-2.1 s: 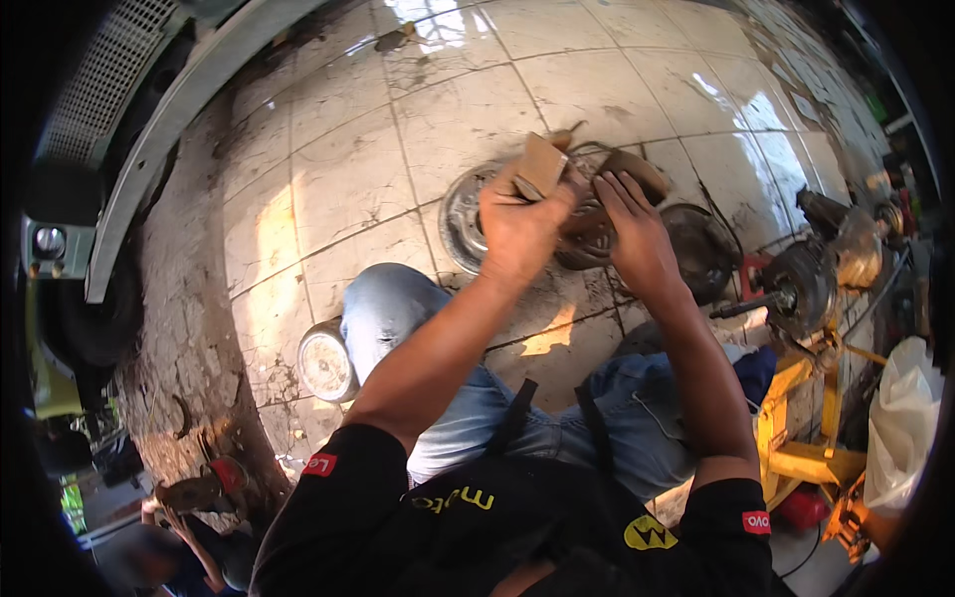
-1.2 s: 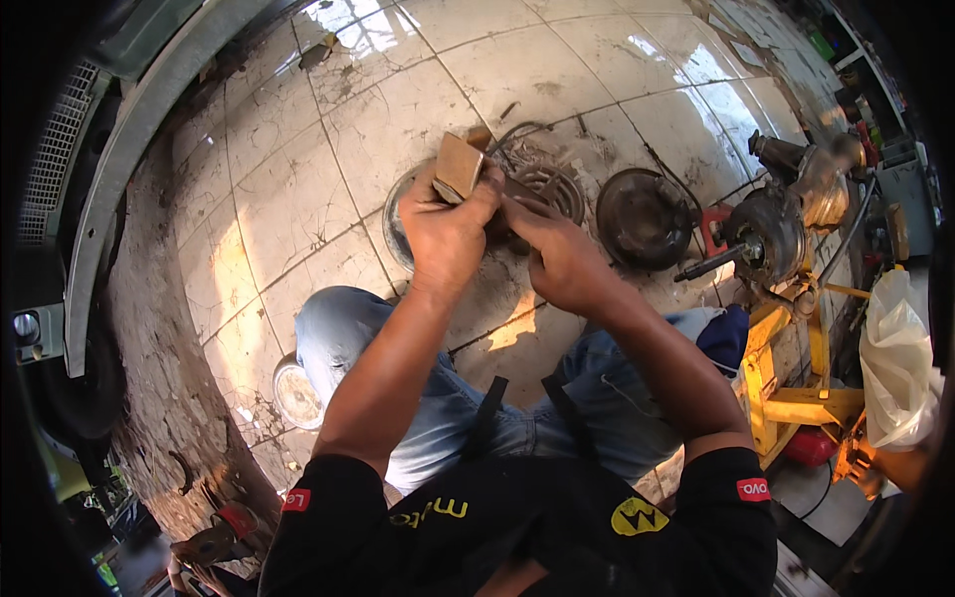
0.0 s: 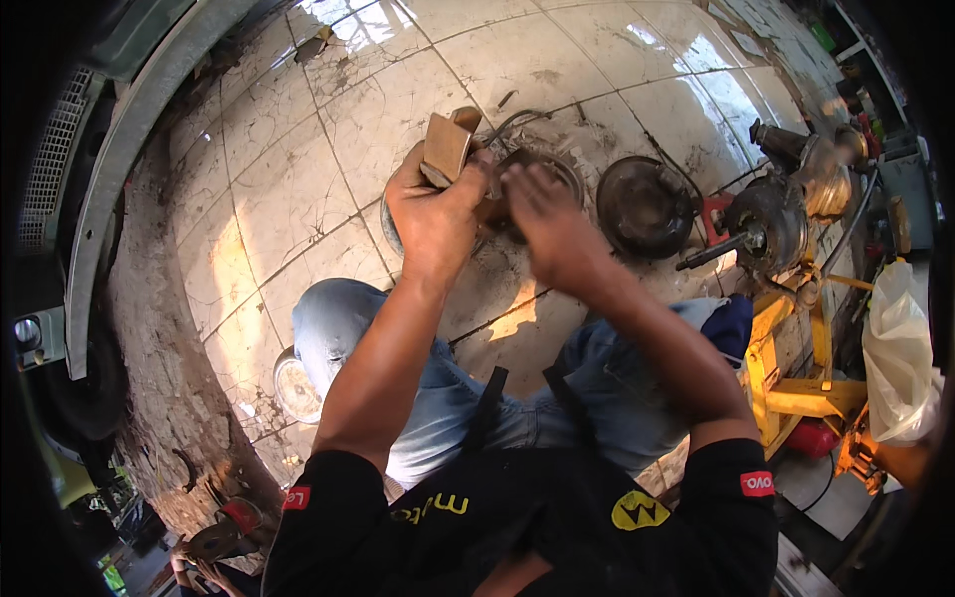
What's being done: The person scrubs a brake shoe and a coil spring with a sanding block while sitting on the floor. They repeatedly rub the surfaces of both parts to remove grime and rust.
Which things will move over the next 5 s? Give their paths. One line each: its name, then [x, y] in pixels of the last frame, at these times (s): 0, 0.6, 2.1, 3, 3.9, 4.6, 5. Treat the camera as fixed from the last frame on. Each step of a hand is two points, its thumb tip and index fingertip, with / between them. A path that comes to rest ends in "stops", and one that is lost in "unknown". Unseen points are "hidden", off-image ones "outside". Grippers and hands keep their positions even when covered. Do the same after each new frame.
curved rusty brake shoe: [466, 176] [463, 177] [481, 209] [513, 191] [506, 233] [491, 238] [492, 237]
folded brown sandpaper: [510, 182] [508, 173] [387, 142] [490, 273] [604, 111] [592, 144] [592, 143]
left hand: [484, 154]/[467, 126] [483, 158]/[470, 128] [425, 161]/[422, 138] [536, 270]/[509, 228] [548, 226]/[528, 214] [529, 227]/[511, 198] [533, 225]/[499, 188]
right hand: [537, 223]/[513, 175] [525, 245]/[498, 182] [582, 197]/[542, 137] [572, 140]/[551, 129] [611, 138]/[610, 127] [598, 175]/[587, 139] [598, 178]/[589, 165]

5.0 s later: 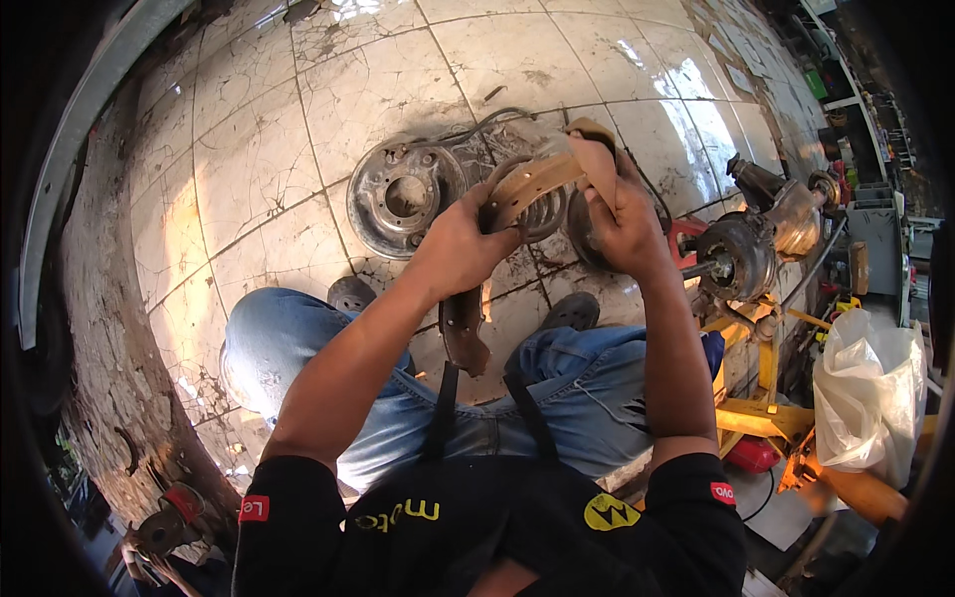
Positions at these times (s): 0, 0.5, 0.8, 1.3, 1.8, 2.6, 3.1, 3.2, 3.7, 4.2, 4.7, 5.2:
folded brown sandpaper: [592, 158] [595, 167] [594, 169] [583, 165] [587, 165] [577, 158] [569, 153] [576, 150] [581, 151] [573, 158] [599, 141] [576, 163]
left hand: [521, 233]/[486, 187] [518, 236]/[501, 198] [524, 242]/[507, 207] [519, 236]/[497, 206] [525, 245]/[498, 200] [523, 245]/[501, 213] [524, 237]/[501, 206] [526, 239]/[499, 209] [527, 241]/[507, 211] [525, 248]/[505, 228] [518, 230]/[504, 205] [519, 241]/[497, 208]
right hand: [592, 195]/[585, 180] [597, 198]/[571, 146] [599, 208]/[568, 157] [596, 200]/[555, 154] [599, 205]/[559, 153] [575, 193]/[550, 145] [573, 195]/[562, 166] [583, 183]/[572, 168] [576, 193]/[570, 172] [567, 191]/[563, 176] [598, 184]/[585, 165] [563, 200]/[556, 156]

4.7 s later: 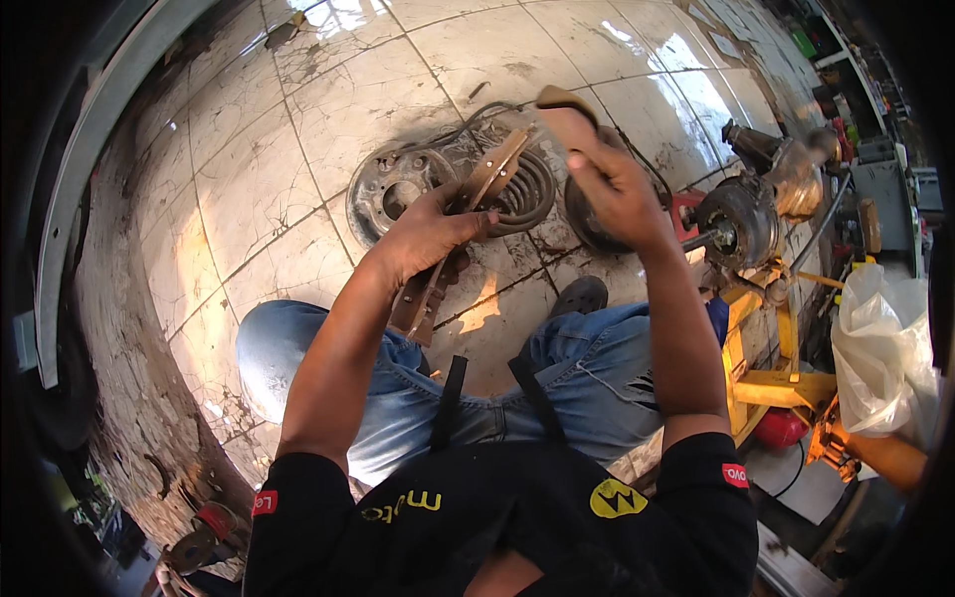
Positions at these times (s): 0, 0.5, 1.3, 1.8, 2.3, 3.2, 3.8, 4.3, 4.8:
curved rusty brake shoe: [460, 224] [466, 224] [469, 233] [473, 234] [475, 238] [454, 212] [447, 210] [437, 196] [436, 198]
folded brown sandpaper: [567, 121] [549, 145] [536, 151] [529, 142] [524, 138] [532, 138] [559, 134] [539, 144] [509, 175]
left hand: [499, 219]/[487, 197] [503, 229]/[482, 200] [502, 238]/[482, 222] [507, 236]/[496, 236] [506, 238]/[492, 246] [481, 217]/[454, 180] [470, 208]/[440, 167] [456, 204]/[430, 158] [449, 199]/[425, 150]
right hand: [571, 163]/[558, 146] [541, 184]/[529, 141] [544, 193]/[516, 142] [548, 184]/[521, 138] [538, 184]/[522, 142] [561, 178]/[536, 135] [568, 166]/[551, 129] [552, 167]/[546, 143] [562, 185]/[540, 153]

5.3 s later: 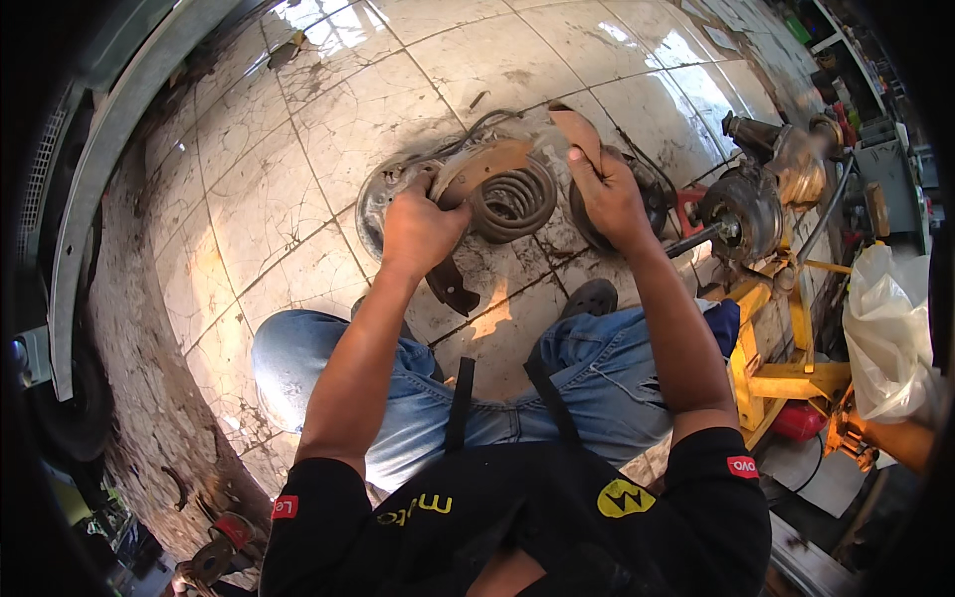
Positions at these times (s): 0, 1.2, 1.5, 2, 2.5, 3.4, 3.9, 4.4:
curved rusty brake shoe: [448, 201] [483, 204] [482, 204] [481, 196] [500, 215] [494, 212] [479, 200] [475, 195]
folded brown sandpaper: [576, 134] [566, 157] [552, 160] [546, 134] [554, 154] [554, 150] [567, 156] [525, 147]
left hand: [465, 206]/[438, 174] [466, 228]/[463, 191] [466, 226]/[461, 193] [480, 220]/[465, 196] [481, 231]/[481, 200] [480, 231]/[475, 199] [480, 219]/[466, 195] [479, 217]/[464, 193]
right hand: [568, 161]/[568, 152] [574, 195]/[561, 136] [558, 196]/[544, 142] [563, 197]/[550, 138] [570, 199]/[555, 145] [560, 199]/[549, 144] [578, 198]/[573, 143] [551, 201]/[537, 149]

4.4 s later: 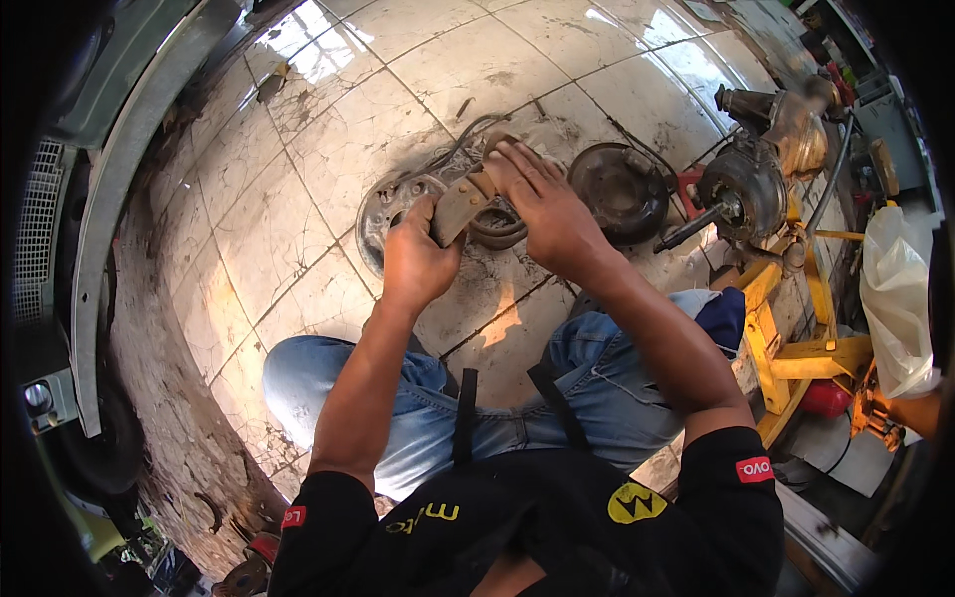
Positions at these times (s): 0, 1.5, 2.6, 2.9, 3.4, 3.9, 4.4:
curved rusty brake shoe: [457, 207] [452, 204] [458, 258] [449, 254] [461, 265] [458, 268] [466, 264]
folded brown sandpaper: [500, 152] [535, 128] [528, 143] [544, 127] [510, 139] [525, 146] [520, 124]
left hand: [463, 229]/[446, 207] [465, 226]/[449, 205] [474, 213]/[477, 217] [454, 197]/[466, 218] [464, 208]/[478, 226] [465, 208]/[481, 225] [471, 204]/[489, 220]
right hand: [534, 203]/[511, 152] [556, 188]/[530, 128] [540, 193]/[530, 127] [535, 191]/[534, 125] [533, 185]/[520, 131] [549, 193]/[529, 128] [553, 176]/[524, 122]

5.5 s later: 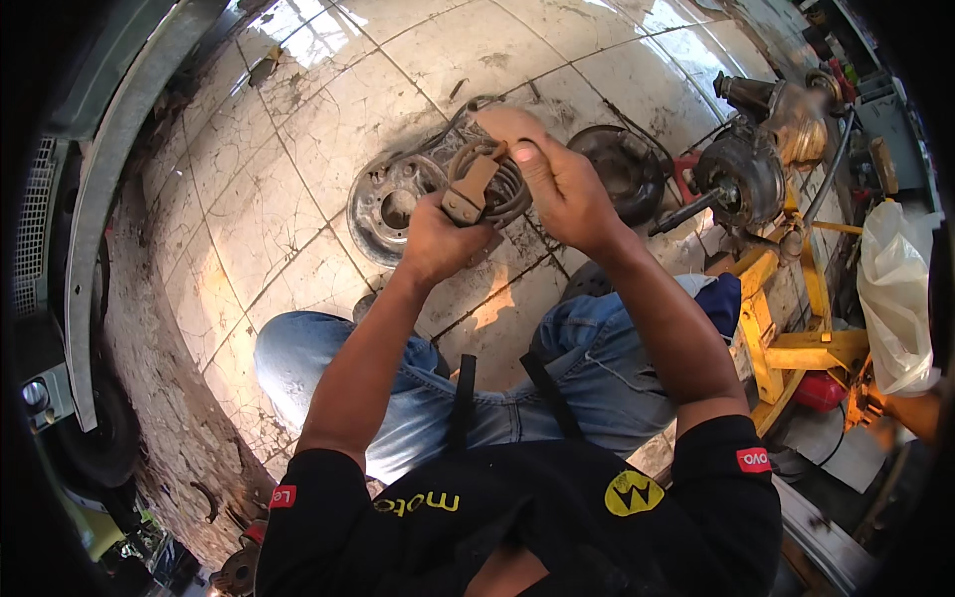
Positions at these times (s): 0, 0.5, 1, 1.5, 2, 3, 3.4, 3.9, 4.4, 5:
curved rusty brake shoe: [469, 194] [450, 180] [446, 183] [443, 186] [450, 185] [462, 183] stops
folded brown sandpaper: [509, 127] [505, 122] [491, 150] [482, 160] [507, 110] [492, 147] [498, 146] [494, 139] [529, 113] [508, 144]
left hand: [491, 221]/[488, 204] [475, 209]/[471, 194] [470, 211]/[464, 197] stops
right hand: [517, 151]/[501, 143] [508, 135]/[486, 122] [502, 140]/[483, 129] [486, 139]/[470, 141] [507, 128]/[485, 122] [517, 127]/[496, 125] [516, 136]/[491, 140] [516, 138]/[496, 132] [550, 115]/[508, 108] [520, 134]/[496, 135]

